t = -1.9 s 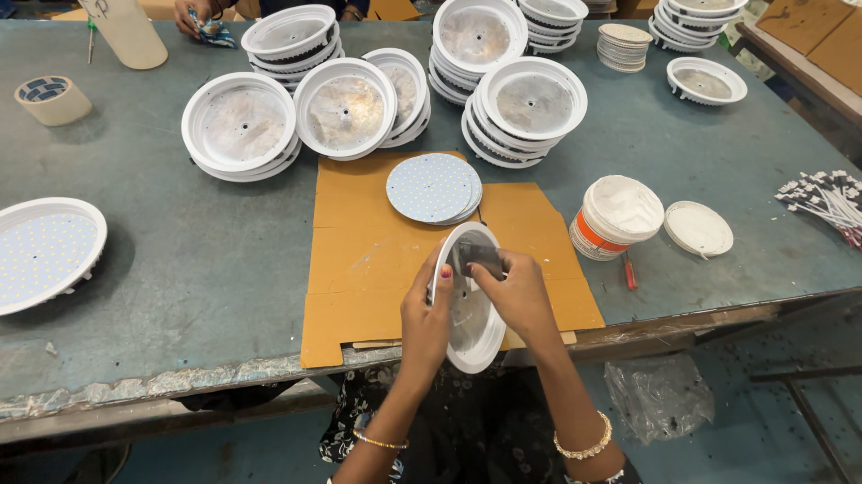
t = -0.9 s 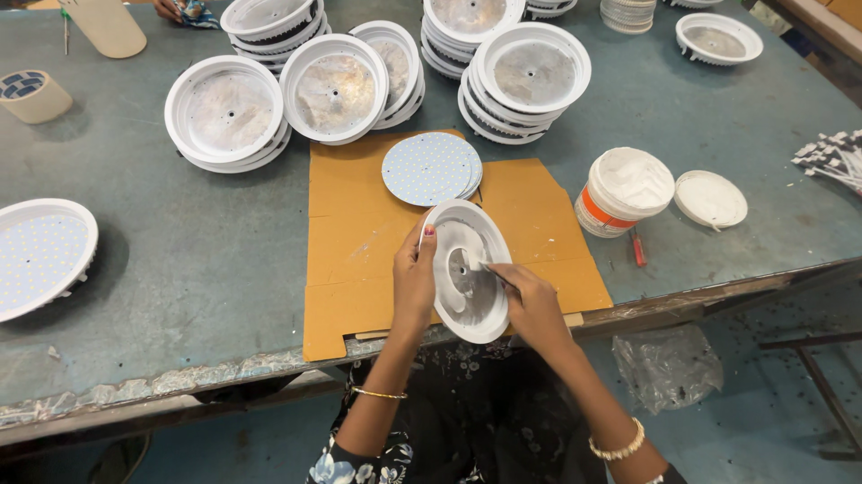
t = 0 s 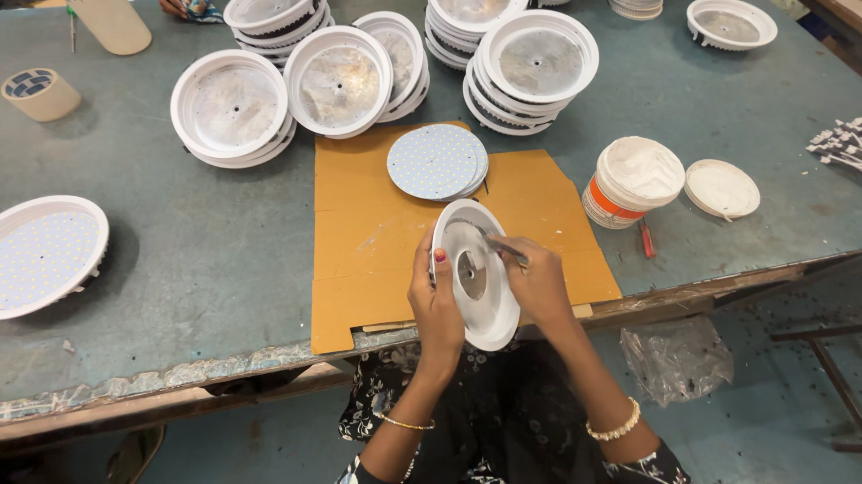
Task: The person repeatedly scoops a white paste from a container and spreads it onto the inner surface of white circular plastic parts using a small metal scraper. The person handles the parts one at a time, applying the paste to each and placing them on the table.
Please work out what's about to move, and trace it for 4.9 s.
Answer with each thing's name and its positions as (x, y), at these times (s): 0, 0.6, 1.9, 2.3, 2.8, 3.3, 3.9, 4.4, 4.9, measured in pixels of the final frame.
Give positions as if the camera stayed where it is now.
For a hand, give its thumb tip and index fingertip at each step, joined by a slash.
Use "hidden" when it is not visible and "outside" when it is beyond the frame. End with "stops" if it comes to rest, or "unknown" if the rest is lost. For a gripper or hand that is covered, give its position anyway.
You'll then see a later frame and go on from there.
small metal scraper: (501, 246) (512, 246) (470, 320) (456, 273) (502, 257) (498, 301) (526, 297) (496, 319) (477, 294)
left hand: (441, 249)/(442, 226) (430, 254)/(432, 232) (433, 244)/(442, 225) (434, 230)/(449, 217) (440, 227)/(453, 213) (438, 232)/(450, 219) (446, 235)/(454, 219) (440, 248)/(445, 228) (435, 246)/(442, 228)
right hand: (503, 255)/(492, 241) (506, 257)/(497, 243) (495, 322)/(463, 301) (475, 290)/(450, 265) (509, 266)/(487, 252) (516, 302)/(493, 283) (523, 298)/(509, 280) (499, 326)/(493, 310) (495, 304)/(472, 284)

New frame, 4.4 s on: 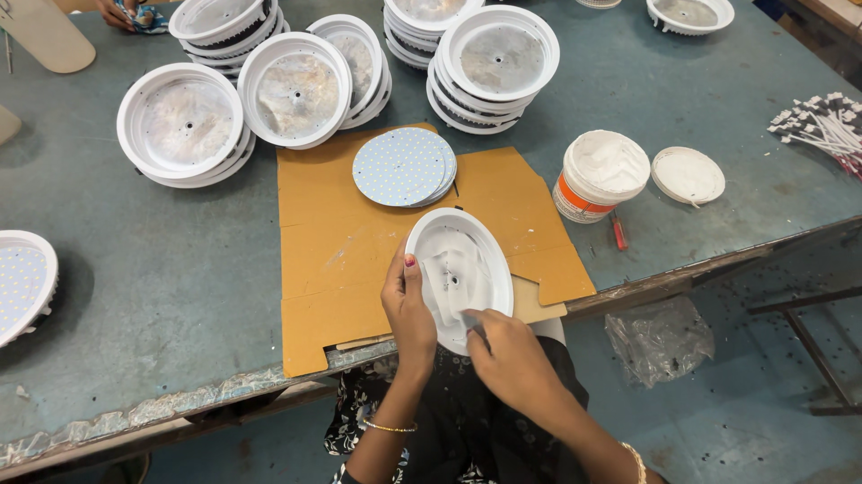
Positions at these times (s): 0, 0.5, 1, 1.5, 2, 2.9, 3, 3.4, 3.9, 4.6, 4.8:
small metal scraper: (473, 324) (451, 301) (478, 269) (485, 242) (488, 344) (488, 257) (473, 262) (509, 274) (525, 272) (516, 271) (515, 269)
left hand: (409, 258)/(415, 236) (404, 256)/(412, 236) (419, 260)/(422, 236) (424, 264)/(424, 239) (416, 246)/(427, 228) (407, 263)/(415, 241) (407, 262)/(413, 241) (406, 226)/(388, 213) (438, 183)/(389, 127) (451, 179)/(380, 131) (450, 173)/(386, 123)
right hand: (476, 332)/(469, 315) (469, 309)/(445, 291) (489, 284)/(481, 255) (476, 246)/(478, 244) (511, 343)/(468, 330) (484, 267)/(476, 247) (480, 275)/(471, 248) (505, 276)/(498, 261) (530, 271)/(521, 260) (518, 269)/(509, 260) (519, 267)/(510, 259)

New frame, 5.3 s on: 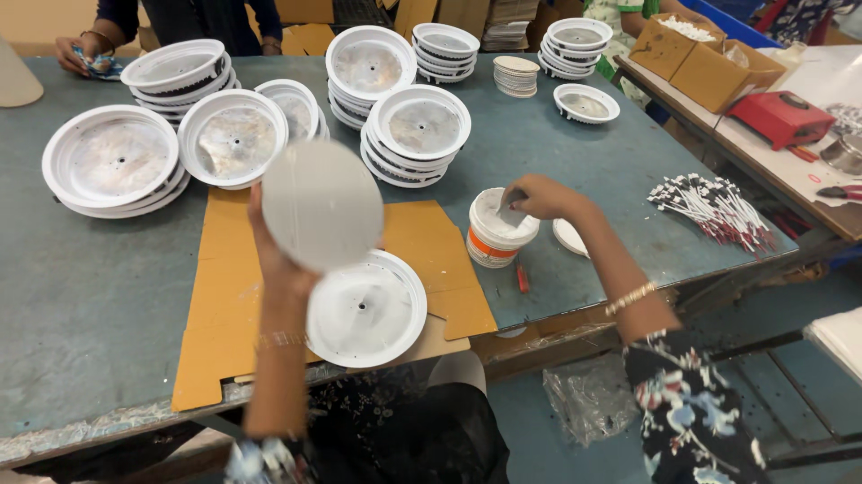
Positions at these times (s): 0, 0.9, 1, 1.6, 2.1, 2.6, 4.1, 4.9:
small metal scraper: (512, 207) (511, 213) (512, 211) (515, 198) (512, 215) (518, 200) (377, 287) (435, 258)
round LED board with metal back: (322, 206) (354, 270) (349, 269) (346, 266) (340, 267) (339, 267) (340, 290) (351, 291)
left hand: (256, 195)/(308, 170) (292, 273)/(345, 245) (287, 274)/(340, 246) (286, 276)/(334, 247) (278, 279)/(325, 250) (278, 281)/(324, 252) (319, 308)/(365, 278) (352, 304)/(390, 277)
right hand: (513, 208)/(504, 203) (505, 222)/(499, 195) (505, 218)/(503, 192) (510, 199)/(514, 187) (507, 207)/(511, 203) (518, 196)/(521, 185) (402, 328)/(378, 284) (432, 254)/(434, 259)

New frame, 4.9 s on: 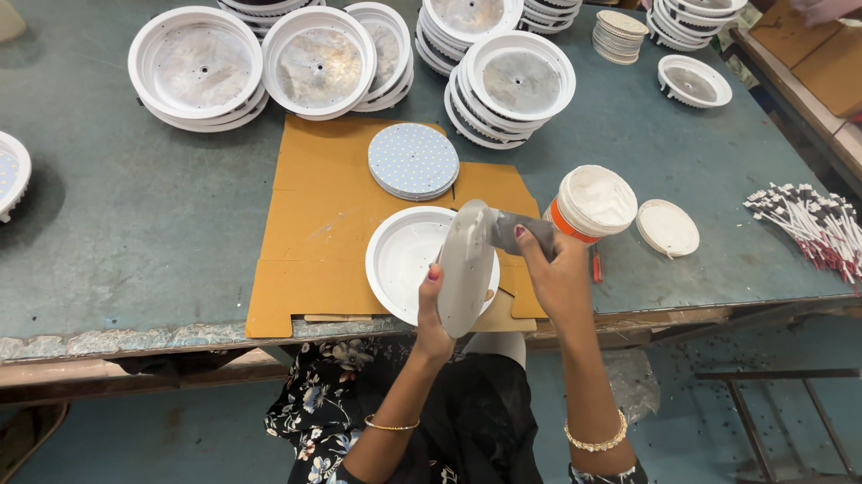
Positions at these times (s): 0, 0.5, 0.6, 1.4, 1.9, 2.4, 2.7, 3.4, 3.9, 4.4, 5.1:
small metal scraper: (520, 234) (501, 260) (517, 254) (493, 272) (507, 248) (479, 312) (506, 265) (511, 294) (488, 314) (489, 287) (491, 303)
round LED board with metal back: (466, 269) (467, 271) (470, 270) (469, 274) (473, 278) (467, 278) (463, 277) (450, 274) (447, 275) (439, 271) (438, 270)
left hand: (430, 268)/(465, 244) (440, 270)/(465, 237) (440, 268)/(468, 239) (444, 256)/(475, 247) (445, 258)/(480, 253) (433, 256)/(473, 254) (419, 252)/(466, 242) (403, 264)/(447, 246) (423, 279)/(435, 240) (403, 277)/(431, 246) (405, 284)/(426, 247)
right hand: (519, 231)/(516, 234) (494, 258)/(498, 242) (506, 252)/(511, 240) (477, 273)/(477, 252) (491, 252)/(497, 240) (477, 309)/(462, 288) (512, 270)/(493, 255) (507, 299)/(497, 280) (477, 317)/(481, 309) (481, 286)/(481, 275) (476, 302)/(477, 292)

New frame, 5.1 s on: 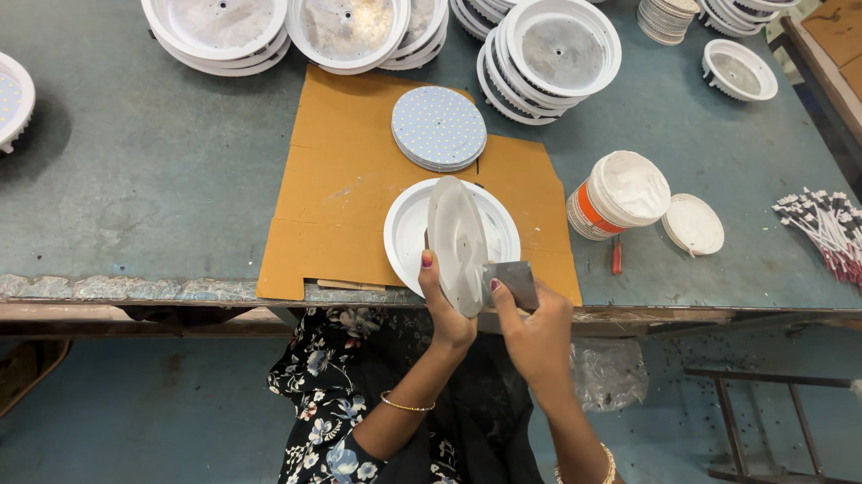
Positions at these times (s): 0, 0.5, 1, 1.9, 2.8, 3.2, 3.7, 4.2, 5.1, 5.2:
small metal scraper: (510, 285) (510, 238) (484, 296) (468, 285) (498, 290) (500, 210) (511, 221) (494, 234) (472, 295) (529, 262)
round LED board with metal back: (458, 246) (463, 246) (457, 239) (460, 246) (460, 242) (473, 248) (469, 241) (462, 242) (418, 228) (405, 221)
left hand: (423, 257)/(446, 221) (429, 252)/(458, 221) (408, 236)/(447, 212) (408, 223)/(462, 210) (407, 226)/(449, 205) (425, 231)/(474, 213) (412, 227)/(458, 208) (407, 225)/(454, 206) (354, 217)/(398, 190) (341, 217)/(383, 186)
right hand: (496, 283)/(497, 272) (493, 247)/(490, 233) (506, 293)/(485, 271) (480, 286)/(450, 264) (498, 294)/(493, 273) (493, 212)/(490, 200) (510, 227)/(495, 208) (487, 239)/(469, 217) (492, 302)/(479, 276) (528, 265)/(521, 252)

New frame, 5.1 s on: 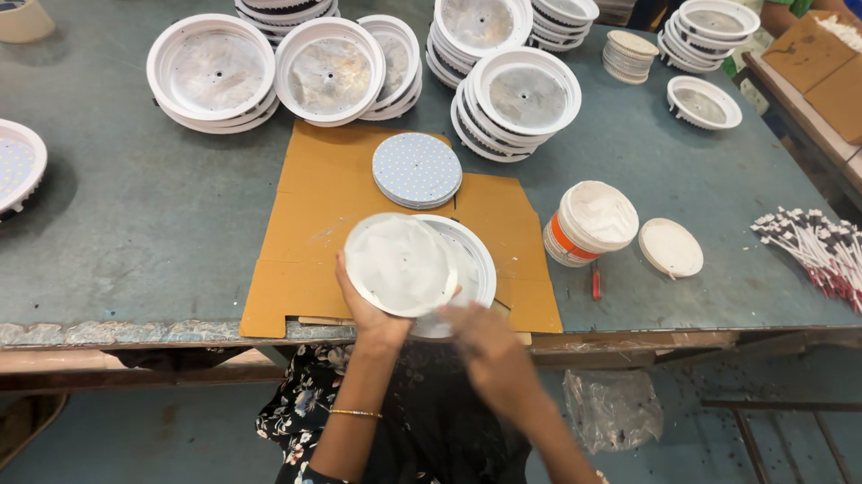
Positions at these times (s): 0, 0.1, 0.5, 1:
small metal scraper: (451, 327) (509, 292) (530, 266) (531, 268)
round LED board with metal back: (400, 263) (387, 258) (440, 263) (426, 276)
left hand: (334, 256)/(379, 229) (321, 257)/(364, 225) (443, 311)/(448, 252) (387, 256)/(363, 233)
right hand: (471, 333)/(458, 307) (507, 295)/(501, 283) (535, 266)/(529, 264) (533, 267)/(525, 268)

